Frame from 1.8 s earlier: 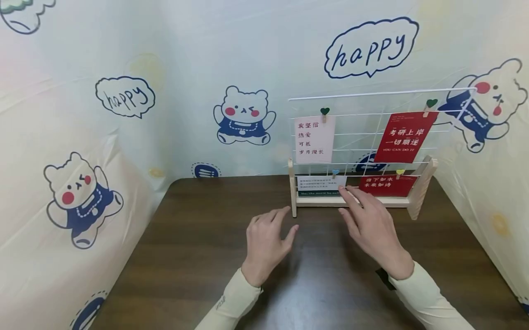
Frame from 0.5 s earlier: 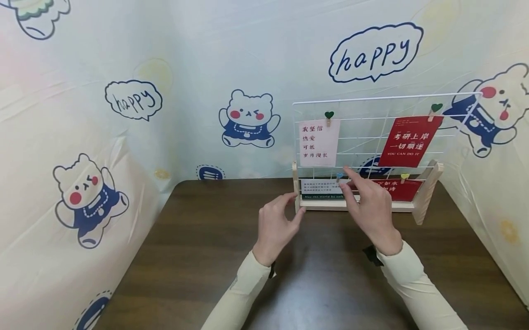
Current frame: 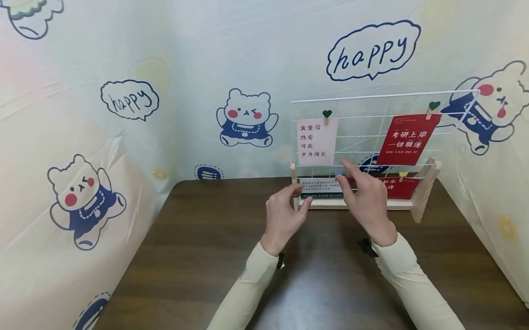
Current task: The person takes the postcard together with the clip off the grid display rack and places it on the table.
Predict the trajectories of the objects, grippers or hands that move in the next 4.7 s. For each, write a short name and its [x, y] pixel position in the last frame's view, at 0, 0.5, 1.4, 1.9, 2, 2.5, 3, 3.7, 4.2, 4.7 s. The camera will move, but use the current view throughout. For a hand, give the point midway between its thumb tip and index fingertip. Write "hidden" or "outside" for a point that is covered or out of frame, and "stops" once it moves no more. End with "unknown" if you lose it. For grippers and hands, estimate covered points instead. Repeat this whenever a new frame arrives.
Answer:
left hand: [300, 192] [300, 185] [296, 171] [294, 166] [293, 165] [295, 162] [295, 159] stops
right hand: [332, 169] [329, 159] [324, 139] [324, 127] [324, 125] [322, 117] [320, 109] stops

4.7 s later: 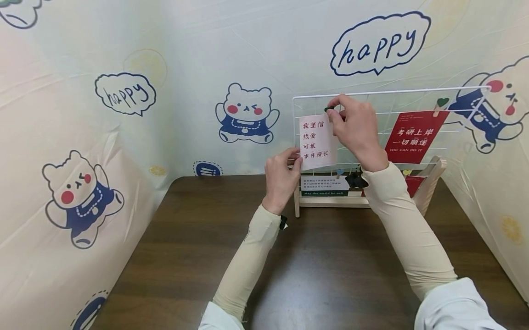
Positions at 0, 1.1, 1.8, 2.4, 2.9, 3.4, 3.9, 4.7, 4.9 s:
white postcard with red text: [317, 142] [314, 142] [309, 152] [307, 162] [305, 168] [301, 178] [292, 187] [274, 199] [270, 202]
green heart clip: [329, 111] [337, 111] [347, 138] [351, 154] [349, 165] [341, 176] [336, 182] [332, 189] [330, 189]
left hand: [294, 154] [287, 155] [282, 163] [281, 173] [279, 180] [274, 189] [266, 199] [249, 211] [245, 213]
right hand: [323, 107] [328, 106] [340, 133] [344, 151] [342, 162] [334, 174] [328, 181] [323, 188] [323, 190]

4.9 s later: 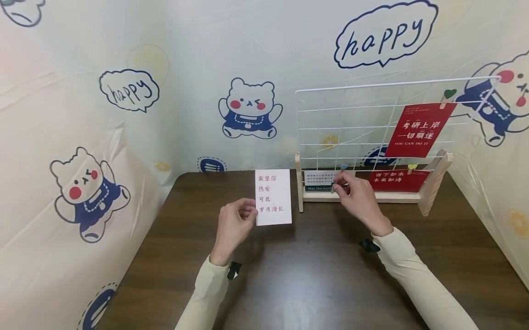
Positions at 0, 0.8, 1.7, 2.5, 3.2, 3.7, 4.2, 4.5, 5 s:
white postcard with red text: [273, 197] [258, 211] [253, 227] [253, 228] [254, 235] [252, 238] [252, 239] [258, 243] [258, 243]
green heart clip: [334, 184] [331, 189] [320, 198] [309, 205] stops
left hand: [249, 209] [236, 219] [229, 234] [231, 238] [234, 245] [231, 249] [230, 248] [230, 241] [240, 218]
right hand: [326, 185] [323, 189] [313, 196] [301, 204] [299, 202] [300, 201] [302, 200] [305, 197] [308, 189]

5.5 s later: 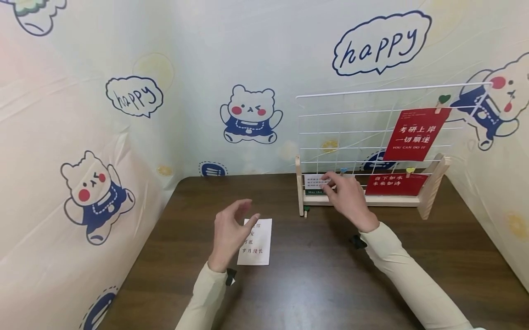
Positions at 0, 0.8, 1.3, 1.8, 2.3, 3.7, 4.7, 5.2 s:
left hand: [248, 209] [264, 195] [272, 184] [283, 176] [295, 166] [337, 152] [380, 141] [387, 137]
right hand: [314, 183] [335, 161] [355, 144] [371, 130] [394, 113] [434, 91] stops

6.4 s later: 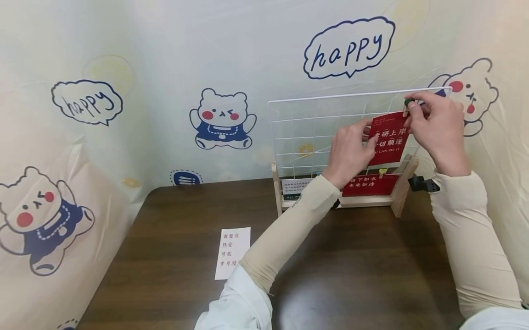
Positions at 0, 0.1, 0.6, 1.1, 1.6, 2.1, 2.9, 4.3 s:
red "You can do it" postcard: [388, 138] [388, 139] [387, 140] [387, 141] [383, 142] [367, 162] [346, 171] [315, 191]
green heart clip: [408, 105] [409, 104] [408, 106] [408, 105] [410, 99] [405, 104] [385, 125] [343, 168]
left hand: [369, 129] [369, 128] [370, 128] [369, 128] [360, 129] [343, 141] [321, 155] [290, 175]
right hand: [401, 98] [401, 99] [402, 101] [403, 99] [406, 91] [400, 97] [381, 119] [338, 165]

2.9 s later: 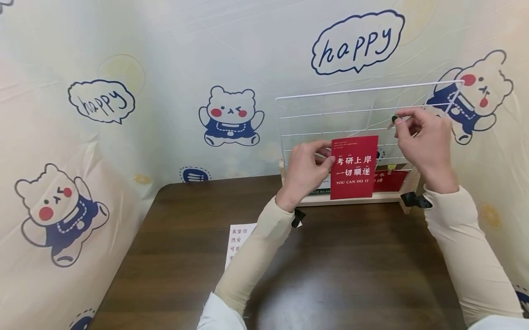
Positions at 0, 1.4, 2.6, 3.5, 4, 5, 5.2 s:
red "You can do it" postcard: [354, 167] [322, 187] [300, 209] [286, 223] [282, 231] [281, 241] [280, 241]
green heart clip: [394, 120] [351, 164] [325, 185] [316, 196] [311, 200] [303, 207] [303, 209]
left hand: [329, 151] [298, 171] [276, 193] [263, 207] [259, 215] [257, 225] [256, 226]
right hand: [390, 114] [346, 161] [319, 187] [310, 196] [304, 198] [296, 204] [294, 205]

